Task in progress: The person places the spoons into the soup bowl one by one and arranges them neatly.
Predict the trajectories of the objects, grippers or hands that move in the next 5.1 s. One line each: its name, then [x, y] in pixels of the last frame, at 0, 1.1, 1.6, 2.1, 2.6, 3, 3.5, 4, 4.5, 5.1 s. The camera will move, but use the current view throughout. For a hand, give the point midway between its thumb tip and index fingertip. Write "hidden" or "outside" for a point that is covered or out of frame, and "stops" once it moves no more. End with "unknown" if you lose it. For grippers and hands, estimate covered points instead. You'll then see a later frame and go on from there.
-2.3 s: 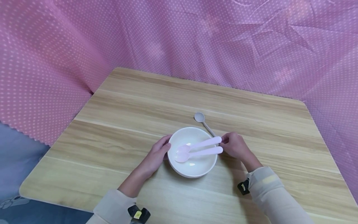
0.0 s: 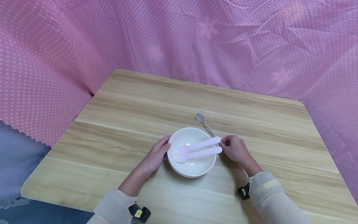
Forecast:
long-handled grey spoon: [210, 129] [214, 128] [216, 126] [222, 125] [229, 125] [235, 124] [243, 124] [250, 125] stops
right hand: [218, 144] [221, 142] [225, 136] [231, 131] [238, 127] [245, 126] [254, 126] [261, 123] [262, 121] [265, 121]

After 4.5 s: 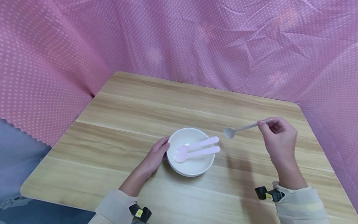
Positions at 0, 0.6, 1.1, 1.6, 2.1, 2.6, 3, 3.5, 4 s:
long-handled grey spoon: [248, 127] [247, 128] [245, 128] [239, 133] [234, 138] [227, 144] [224, 147] [221, 151] [214, 154]
right hand: [258, 122] [260, 122] [260, 122] [254, 126] [247, 131] [240, 137] [237, 140] [233, 144] [227, 148]

